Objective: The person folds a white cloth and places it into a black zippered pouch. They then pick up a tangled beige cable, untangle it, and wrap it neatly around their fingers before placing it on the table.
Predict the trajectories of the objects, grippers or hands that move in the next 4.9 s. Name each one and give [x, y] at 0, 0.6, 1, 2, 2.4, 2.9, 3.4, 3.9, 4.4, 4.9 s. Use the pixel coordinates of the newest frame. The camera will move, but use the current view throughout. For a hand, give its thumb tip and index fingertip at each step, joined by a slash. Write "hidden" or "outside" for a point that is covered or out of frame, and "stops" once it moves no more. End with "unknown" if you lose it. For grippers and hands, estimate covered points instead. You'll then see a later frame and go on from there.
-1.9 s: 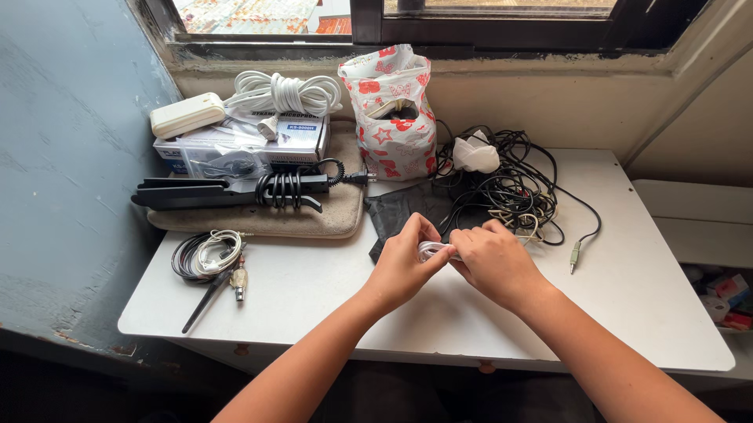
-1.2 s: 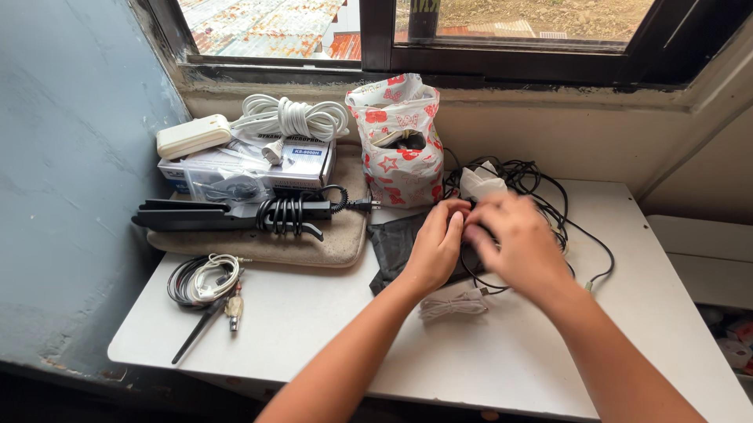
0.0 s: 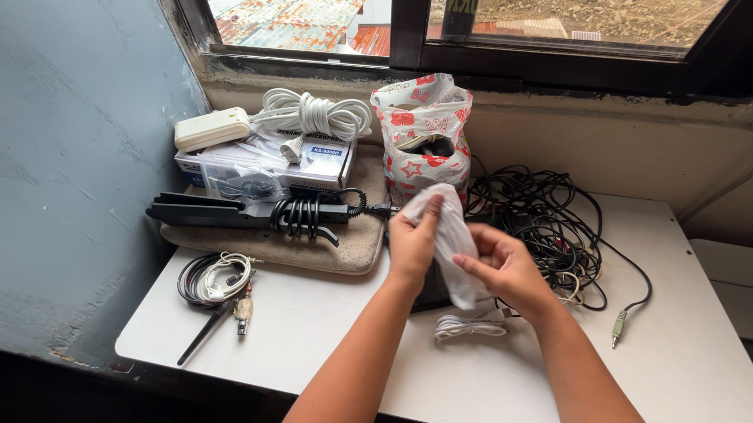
white cloth sleeve: [451, 241] [471, 220] [487, 220] [477, 213] [494, 224] [504, 231] [524, 239] [490, 241] [500, 247] [496, 251]
left hand: [438, 199]/[449, 202] [456, 220]/[460, 195] [494, 245]/[480, 216] [456, 212]/[444, 210] [479, 228]/[474, 219] [511, 258]/[499, 259] [500, 249]/[492, 232] [510, 273]/[502, 253] [516, 273]/[497, 250] [506, 272]/[490, 248]
right hand: [461, 262]/[456, 239] [469, 248]/[480, 225] [485, 233]/[486, 219] [480, 239]/[492, 223] [482, 342]/[486, 309] [512, 278]/[524, 268] [539, 266]/[523, 258] [533, 264]/[556, 239] [538, 246]/[544, 241] [532, 250]/[530, 237]

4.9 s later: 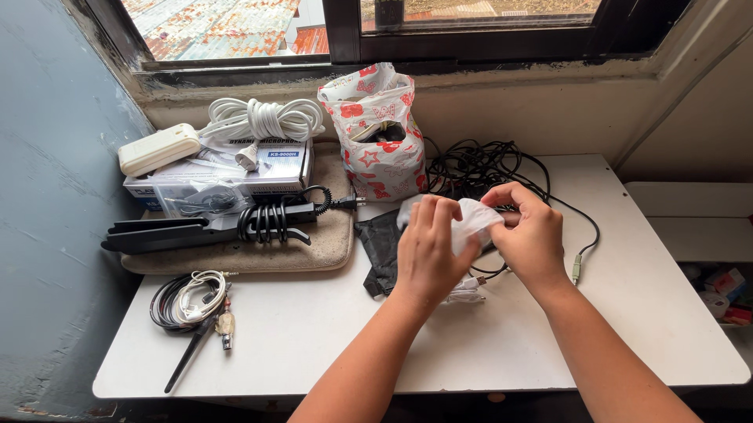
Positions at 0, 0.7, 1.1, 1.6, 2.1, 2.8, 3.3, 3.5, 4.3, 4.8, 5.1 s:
coiled white USB cable: [464, 290] [464, 290] [476, 287] [492, 240] hidden hidden hidden hidden hidden hidden hidden
white cloth sleeve: [461, 220] [455, 215] [455, 217] [454, 216] [466, 221] [432, 254] [507, 265] [523, 274] [526, 304] [516, 288] [515, 288]
left hand: [472, 235]/[455, 215] [447, 213]/[434, 203] [452, 219]/[438, 214] [471, 232]/[455, 220] [514, 267]/[498, 257] [482, 292]/[485, 274] [499, 228]/[493, 211] [524, 236]/[518, 219] [487, 282]/[469, 284] [455, 255]/[455, 279] [461, 257]/[456, 277]
right hand: [492, 213]/[489, 202] [464, 311]/[463, 281] [501, 305]/[503, 279] [498, 254]/[516, 239] [502, 255]/[513, 247] [485, 278]/[473, 258] [533, 255]/[537, 241] [557, 255]/[576, 249] [564, 290]/[571, 287] [575, 277]/[585, 276] [567, 279]/[563, 281]

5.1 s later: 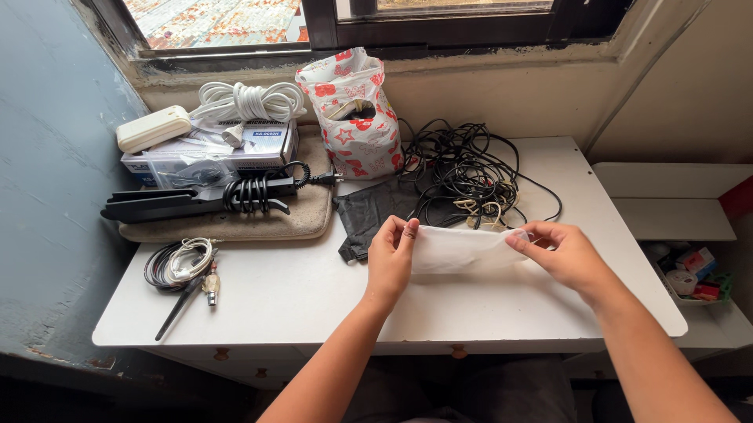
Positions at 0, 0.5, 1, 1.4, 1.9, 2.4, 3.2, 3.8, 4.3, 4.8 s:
white cloth sleeve: [465, 249] [466, 250] [463, 249] [464, 252] [456, 252] [468, 252] [453, 266] [463, 265] [466, 265] [460, 267]
left hand: [415, 220]/[413, 240] [411, 223]/[410, 243] [425, 235]/[420, 244] [420, 232]/[415, 239] [419, 244]/[410, 233] [442, 295]/[455, 276] [416, 288]/[426, 274] [441, 282]/[443, 260] [443, 272]/[435, 256] [443, 287]/[433, 272]
right hand: [512, 241]/[511, 244] [521, 225]/[509, 246] [521, 231]/[513, 234] [502, 246]/[498, 221] [455, 274]/[450, 263] [457, 277]/[444, 262] [457, 283]/[452, 260] [475, 281]/[467, 250] [462, 289]/[459, 262] [466, 282]/[454, 261]

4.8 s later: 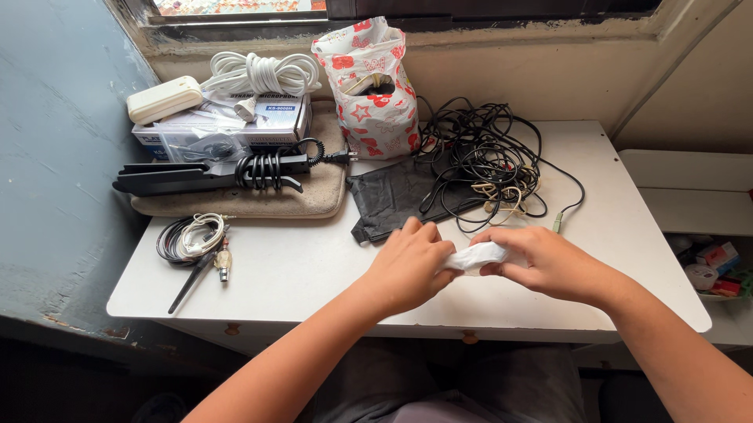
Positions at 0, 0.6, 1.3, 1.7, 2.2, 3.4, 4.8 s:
white cloth sleeve: [476, 256] [480, 223] [483, 212] [446, 213] [476, 204] [469, 288] [469, 288]
black zippered pouch: [402, 197] [402, 197] [397, 193] [397, 205] [394, 239] [338, 213] [359, 239]
left hand: [457, 275]/[447, 260] [479, 245]/[457, 247] [414, 238]/[413, 205] [382, 238]/[381, 238] [327, 246]/[318, 252] [345, 239]/[295, 218] [460, 212]/[446, 199]
right hand: [483, 272]/[471, 250] [498, 230]/[486, 191] [497, 192]/[475, 199] [447, 193]/[431, 191] [470, 185]/[460, 191] [385, 232]/[384, 205] [442, 203]/[453, 184]

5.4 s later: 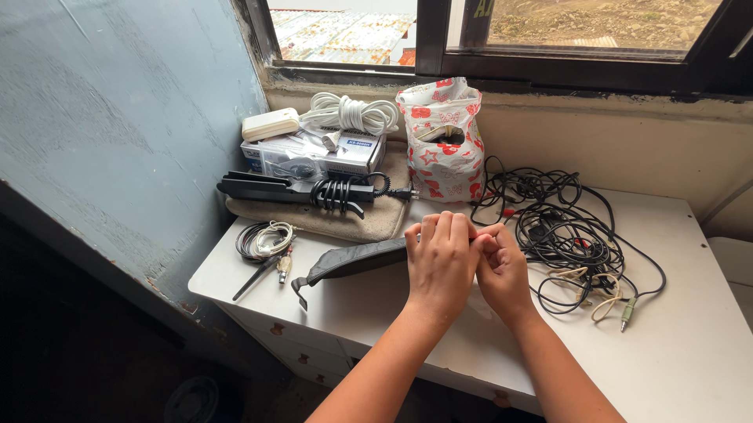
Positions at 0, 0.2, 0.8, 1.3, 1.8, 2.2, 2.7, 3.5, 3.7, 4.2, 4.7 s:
black zippered pouch: [386, 256] [386, 256] [366, 262] [358, 265] [422, 238] [376, 252] [371, 260] [370, 264] [379, 265] [392, 266] [401, 267]
left hand: [484, 237]/[470, 233] [484, 238]/[472, 235] [452, 247]/[439, 234] [445, 256]/[431, 249] [367, 236]/[358, 234] [470, 244]/[452, 243] [460, 246]/[451, 247] [454, 254]/[445, 255] [458, 247]/[453, 256] [447, 244]/[458, 239] [467, 237]/[475, 233]
right hand: [475, 241]/[472, 239] [472, 245]/[475, 240] [461, 254]/[460, 251] [459, 257]/[452, 255] [503, 230]/[499, 229] [468, 248]/[465, 233] [471, 249]/[469, 242] [462, 255]/[464, 251] [464, 255]/[466, 236] [461, 259]/[467, 232] [468, 241]/[464, 230]

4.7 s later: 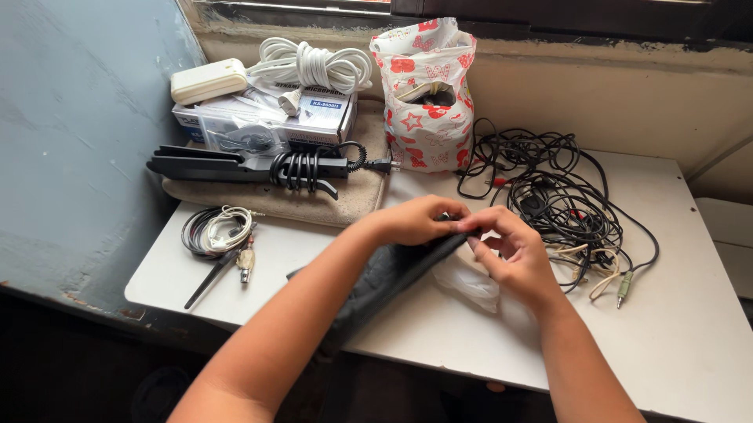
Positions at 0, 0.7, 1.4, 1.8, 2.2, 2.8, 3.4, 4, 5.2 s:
white cloth sleeve: [468, 284] [468, 284] [468, 284] [468, 284] [480, 276] [480, 239] [483, 240] [535, 252] [463, 256]
black zippered pouch: [391, 280] [393, 276] [385, 265] [393, 265] [390, 272] [382, 317] [388, 326] [388, 326] [409, 277]
left hand: [464, 230]/[472, 223] [470, 216]/[469, 228] [453, 183]/[452, 200] [459, 182]/[452, 182] [441, 288]/[429, 253] [436, 285]/[430, 269] [445, 284]/[448, 212] [519, 272]/[519, 268] [422, 225]/[409, 219]
right hand: [470, 243]/[465, 230] [470, 227]/[474, 220] [405, 295]/[403, 290] [401, 344]/[397, 333] [485, 311]/[492, 290] [493, 302]/[504, 287] [501, 299]/[513, 284] [555, 300]/[546, 249] [469, 250]/[445, 252]

